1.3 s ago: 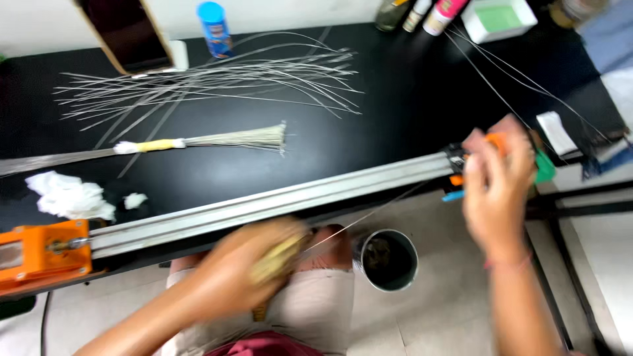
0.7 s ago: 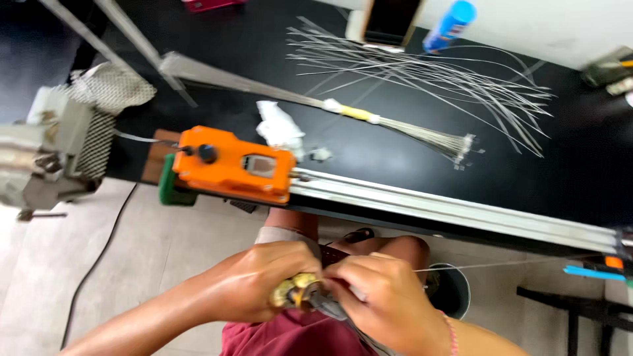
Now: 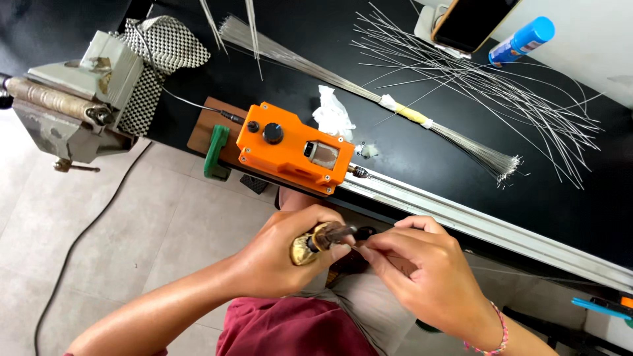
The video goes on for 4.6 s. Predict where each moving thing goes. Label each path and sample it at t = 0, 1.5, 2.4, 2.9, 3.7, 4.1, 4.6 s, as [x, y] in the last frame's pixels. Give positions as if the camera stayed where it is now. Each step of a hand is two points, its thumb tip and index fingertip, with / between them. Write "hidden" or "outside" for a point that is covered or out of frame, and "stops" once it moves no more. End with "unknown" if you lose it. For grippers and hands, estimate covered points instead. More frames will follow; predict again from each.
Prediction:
pliers with yellow taped handles: [316, 242] [358, 229] [379, 200] [382, 200] [389, 196] stops
thin steel wire: [504, 274] [525, 247] hidden hidden hidden hidden hidden
left hand: [347, 251]/[345, 238] [361, 197]/[356, 202] [377, 168]/[368, 178] [379, 171]/[369, 180] [385, 173]/[373, 180] stops
right hand: [362, 255]/[365, 252] [385, 188]/[390, 197] [382, 185]/[387, 196] [382, 189]/[385, 198] [379, 188]/[383, 203] [379, 191]/[379, 207] [377, 181]/[387, 204]

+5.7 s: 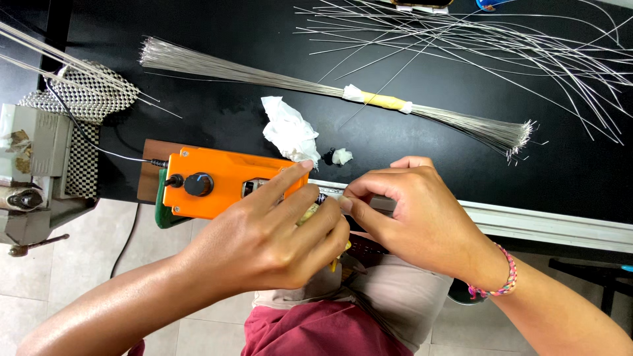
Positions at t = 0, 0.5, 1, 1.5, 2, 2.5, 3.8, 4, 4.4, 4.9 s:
pliers with yellow taped handles: [338, 249] [338, 249] [332, 276] [324, 256] [323, 256] [330, 242] [332, 249] [334, 249] [360, 243] [348, 245]
thin steel wire: hidden hidden hidden hidden hidden hidden hidden hidden [404, 248] [431, 246]
left hand: [335, 219]/[330, 219] [312, 207]/[317, 225] [318, 209]/[354, 212] [311, 200]/[352, 212] [314, 204]/[347, 215] [319, 217]/[349, 214] [320, 210]/[336, 221] [323, 212]/[329, 219] [317, 184]/[314, 219] [324, 205]/[333, 183]
right hand: [345, 202]/[346, 214] [350, 246]/[355, 233] [335, 252]/[330, 230] [313, 267]/[314, 210] [334, 226]/[312, 216] [325, 215]/[320, 234] [328, 218]/[320, 236] [329, 221]/[321, 230] [344, 220]/[348, 185] [341, 218]/[328, 194]

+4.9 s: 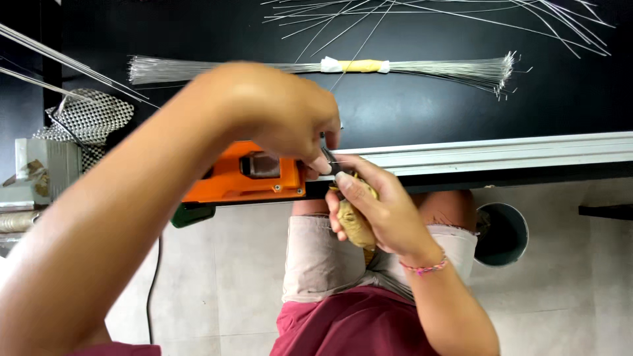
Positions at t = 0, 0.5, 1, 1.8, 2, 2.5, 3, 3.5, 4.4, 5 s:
pliers with yellow taped handles: [353, 206] [339, 214] [347, 213] [347, 228] [369, 217] [363, 192] [355, 177] outside hidden hidden
thin steel wire: [415, 158] [419, 163] [424, 169] [451, 183] [458, 187] [458, 187] [458, 187] [458, 187] hidden hidden
bunch of long fine wires: [64, 59] [64, 59] [64, 59] [64, 59] [64, 59] [64, 59] [64, 59] [64, 59] outside hidden
left hand: [320, 168]/[327, 151] [317, 185]/[336, 146] [287, 167]/[297, 170] [318, 192]/[302, 172] [297, 171]/[299, 179] [301, 174]/[301, 180] [301, 165]/[296, 183] [175, 230]/[161, 208] [115, 126]/[72, 91] [101, 185]/[90, 156]
right hand: [340, 179]/[325, 164] [333, 201]/[325, 175] [342, 198]/[323, 170] [330, 216]/[322, 204] [349, 212]/[340, 197] [338, 202]/[346, 176] [333, 196]/[343, 168] outside unknown

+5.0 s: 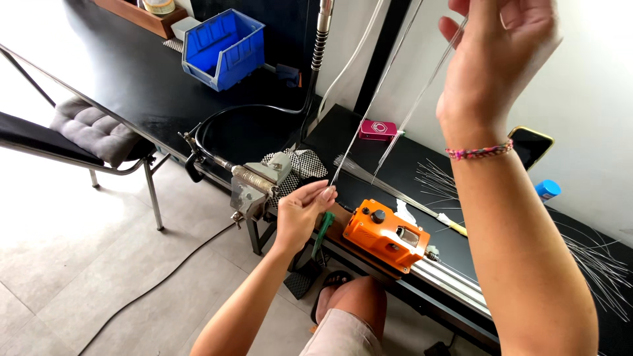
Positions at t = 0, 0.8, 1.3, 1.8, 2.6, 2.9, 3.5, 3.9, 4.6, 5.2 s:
bunch of long fine wires: [435, 74] [436, 72] [435, 79] [416, 95] [441, 79] [436, 71] [419, 124] [408, 160] stops
fine wire strand: [338, 173] [326, 196] [322, 205] [326, 201] [325, 208] [298, 242] hidden hidden [368, 280] hidden
left hand: [330, 196]/[328, 181] [314, 224]/[315, 212] [313, 227]/[310, 216] [313, 233]/[312, 220] [310, 250]/[308, 234] [268, 342]/[263, 334] unknown
right hand: outside outside/[468, 2] outside/[477, 14] [446, 129]/[442, 134] outside outside unknown

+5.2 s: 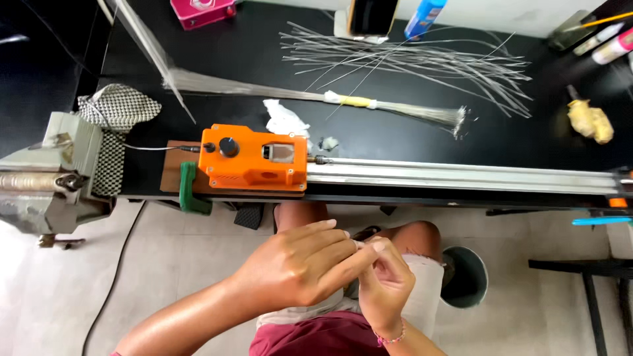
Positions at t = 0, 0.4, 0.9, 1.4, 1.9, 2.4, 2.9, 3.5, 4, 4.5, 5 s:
left hand: [354, 251]/[367, 249] [320, 262]/[336, 244] [319, 262]/[337, 261] [334, 284]/[320, 290] [313, 173]/[313, 156] [310, 151]/[307, 164] [314, 155]/[345, 131] [330, 152]/[312, 164] [324, 150]/[310, 168] [324, 152]/[312, 167] [322, 150]/[307, 168]
right hand: [355, 252]/[359, 264] [345, 262]/[345, 257] [339, 267]/[350, 275] [347, 284]/[351, 285] [344, 184]/[338, 192] [343, 171]/[343, 173] [344, 173]/[343, 175] [338, 171]/[339, 174] stops

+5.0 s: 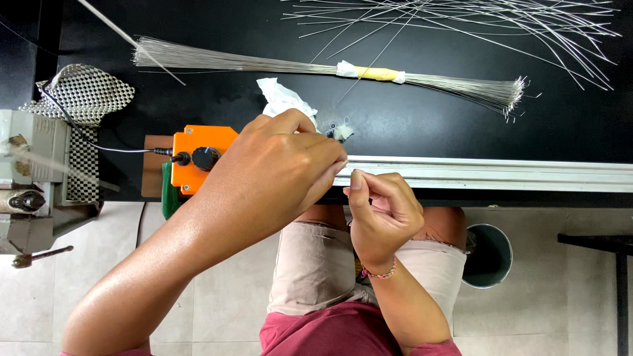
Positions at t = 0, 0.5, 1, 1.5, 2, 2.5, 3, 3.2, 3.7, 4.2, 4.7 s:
fine wire strand: hidden hidden hidden hidden [357, 181] [361, 219] [371, 223] [363, 209] [352, 208] stops
left hand: [331, 156]/[312, 179] [320, 163]/[318, 171] [306, 164]/[309, 184] [316, 186]/[326, 188] [301, 234]/[317, 215] [318, 282]/[331, 277] [353, 287]/[358, 261] [358, 275]/[362, 250] [335, 258]/[341, 252] [334, 257]/[343, 252] [336, 260]/[346, 257]
right hand: [356, 173]/[356, 178] [351, 178]/[352, 189] [351, 182]/[351, 192] [352, 186]/[355, 194] [354, 195]/[358, 189] [358, 260]/[358, 252] [369, 298]/[366, 291] [373, 291]/[372, 274] [348, 150]/[340, 133] [345, 133]/[343, 134] [337, 141]/[349, 136]

